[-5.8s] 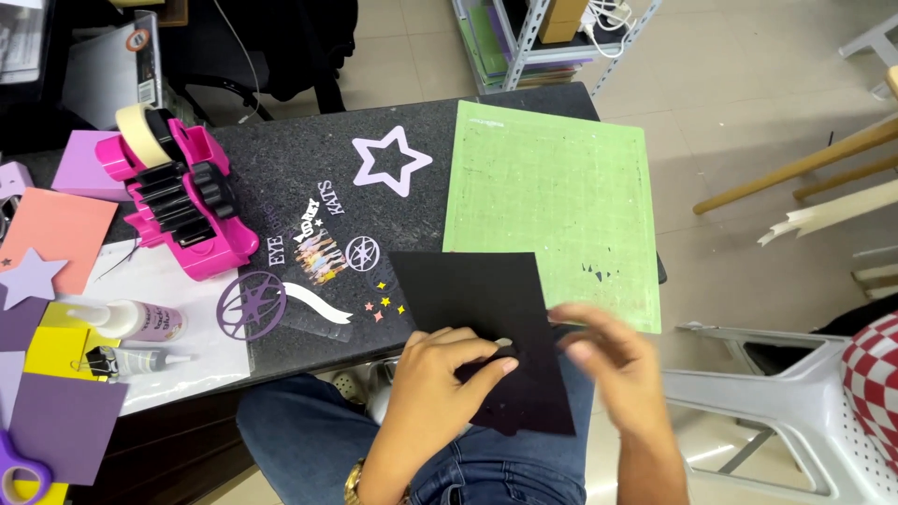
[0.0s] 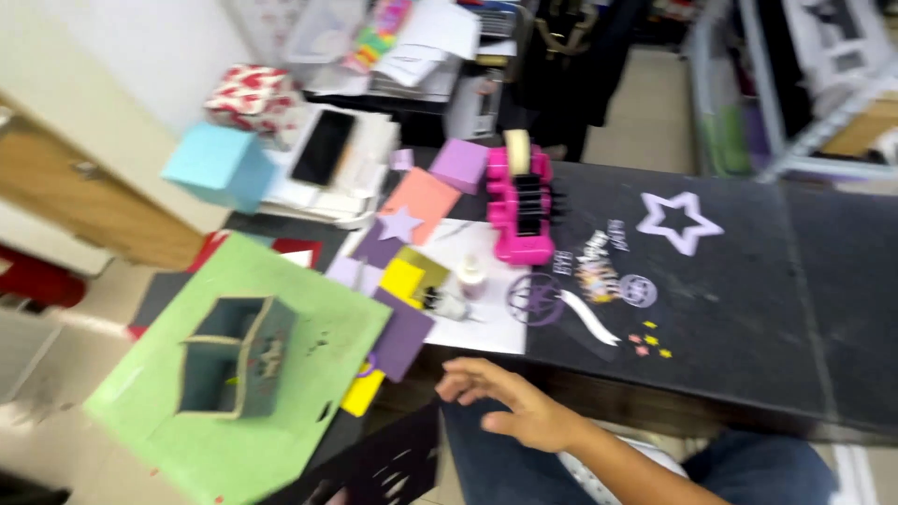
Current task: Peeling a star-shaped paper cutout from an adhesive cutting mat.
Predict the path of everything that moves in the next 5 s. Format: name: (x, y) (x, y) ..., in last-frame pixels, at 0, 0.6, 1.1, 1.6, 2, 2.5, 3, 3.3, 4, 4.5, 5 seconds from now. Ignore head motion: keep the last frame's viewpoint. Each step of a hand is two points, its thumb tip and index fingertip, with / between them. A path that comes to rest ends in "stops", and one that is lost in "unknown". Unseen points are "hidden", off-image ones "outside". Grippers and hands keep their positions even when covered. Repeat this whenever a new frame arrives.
black star-shaped paper cutout: (393, 470) (716, 435) (764, 400) (754, 451) (779, 450) (884, 481) outside (893, 433) (892, 476) outside outside
black cardstock sheet: (358, 470) (652, 373) (706, 333) (701, 381) (705, 390) (846, 448) (874, 424) (862, 431) outside (884, 412) (879, 418)
left hand: (392, 484)/(385, 465) (692, 405)/(690, 377) (771, 371)/(765, 331) (750, 433)/(750, 395) (767, 420)/(749, 378) (874, 437)/(868, 433) (830, 408)/(836, 400) (819, 406)/(821, 399) (810, 398)/(812, 373) (848, 430)/(855, 420) (842, 422)/(846, 419)
right hand: (482, 421)/(447, 369) (737, 412)/(726, 404) (779, 381)/(781, 390) (767, 433)/(753, 423) (816, 436)/(803, 420) (885, 458)/(856, 453) outside outside outside/(894, 479) outside outside

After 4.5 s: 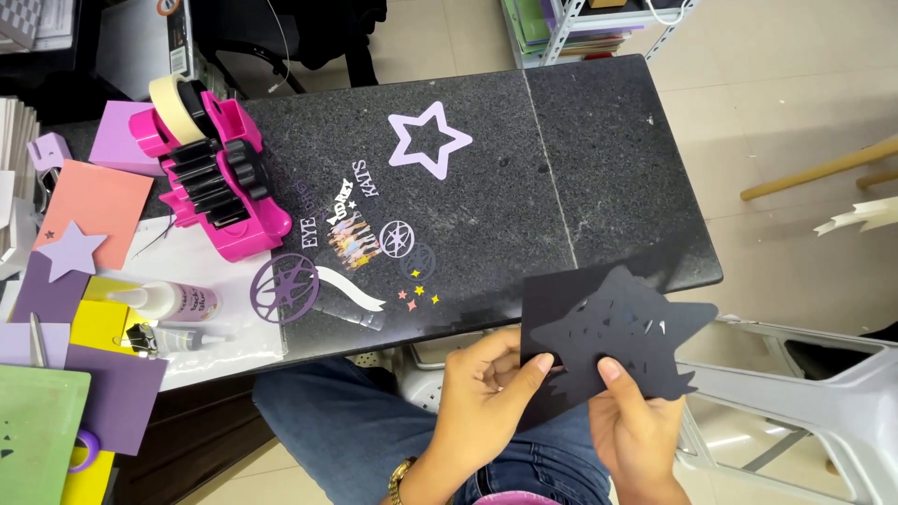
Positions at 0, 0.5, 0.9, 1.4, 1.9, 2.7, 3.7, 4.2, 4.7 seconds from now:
black star-shaped paper cutout: (624, 334) (620, 335) (631, 335) (626, 329) (609, 336) (582, 389) (581, 464) (609, 484) (666, 488)
black cardstock sheet: (575, 330) (570, 338) (576, 345) (579, 326) (577, 313) (608, 361) (589, 398) (586, 416) (554, 432)
left hand: (549, 359)/(555, 345) (544, 353)/(547, 348) (554, 357)/(554, 358) (537, 345)/(552, 351) (514, 338)/(515, 336) (552, 391)/(544, 387) (558, 436)/(546, 454) (571, 443)/(547, 464) (506, 409)/(510, 427)
right hand: (608, 361)/(631, 314) (608, 367)/(638, 318) (613, 358)/(643, 313) (603, 351)/(630, 308) (639, 366)/(633, 317) (604, 383)/(592, 354) (566, 446)/(608, 450) (572, 462)/(606, 468) (626, 442)/(638, 449)

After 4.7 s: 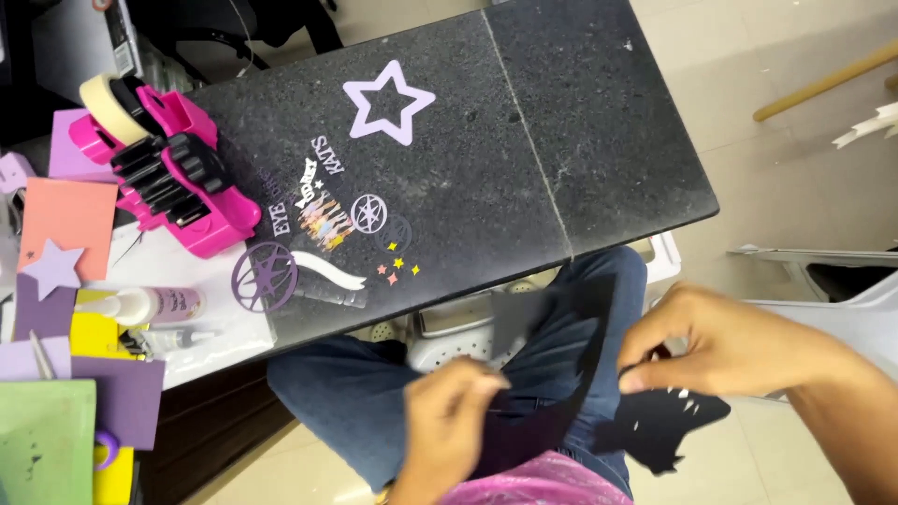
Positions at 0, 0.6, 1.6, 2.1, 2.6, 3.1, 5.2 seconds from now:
black star-shaped paper cutout: (659, 421) (688, 339) (596, 279) (449, 270) (540, 326) (534, 315) hidden
black cardstock sheet: (550, 379) (564, 186) (562, 168) (573, 149) stops
left hand: (493, 362)/(501, 379) (510, 143)/(516, 148) (568, 279)/(559, 270) (427, 292)/(415, 286) (495, 343)/(491, 323) (498, 344)/(496, 325) unknown
right hand: (616, 381)/(631, 386) (731, 298)/(723, 296) (615, 245)/(611, 218) (573, 240)/(574, 215) (540, 302)/(519, 281) (546, 297)/(526, 277) (578, 315)/(528, 292)

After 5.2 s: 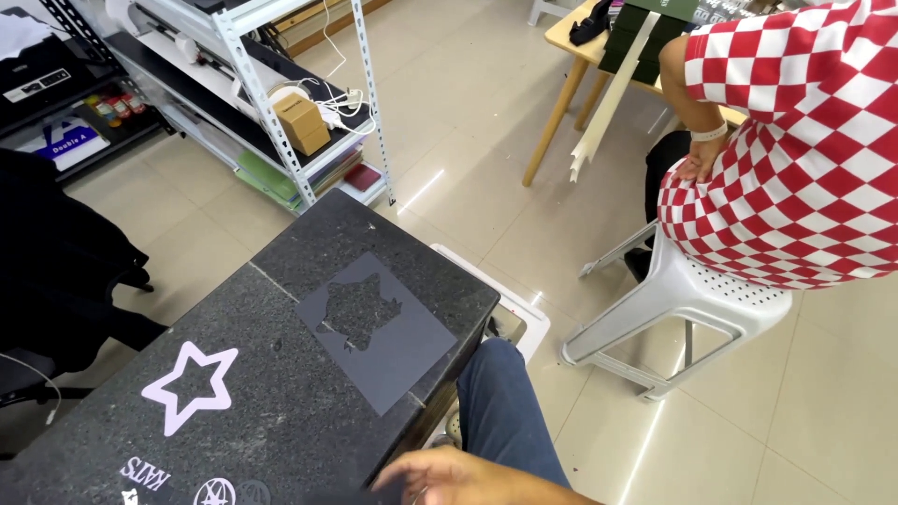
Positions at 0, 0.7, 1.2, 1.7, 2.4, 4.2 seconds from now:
black star-shaped paper cutout: hidden outside outside outside (394, 485) (580, 180)
right hand: (426, 482)/(386, 484) outside (420, 491)/(427, 494) (414, 502)/(411, 497) (438, 480)/(429, 474) (707, 354)/(702, 360)

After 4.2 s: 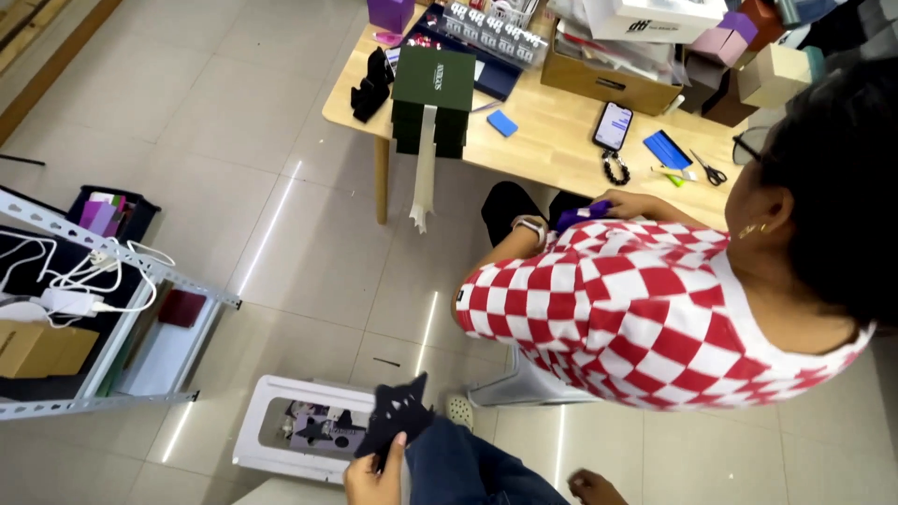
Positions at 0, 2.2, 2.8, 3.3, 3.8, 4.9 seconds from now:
black star-shaped paper cutout: (396, 417) hidden hidden (343, 122) (366, 216) outside
small red-handled scissors: hidden (393, 6) (331, 23) (260, 195) (312, 335) outside
right hand: (570, 482)/(568, 485) (398, 5)/(413, 3) (345, 20)/(349, 18) (272, 195)/(275, 197) (312, 332)/(325, 333) outside

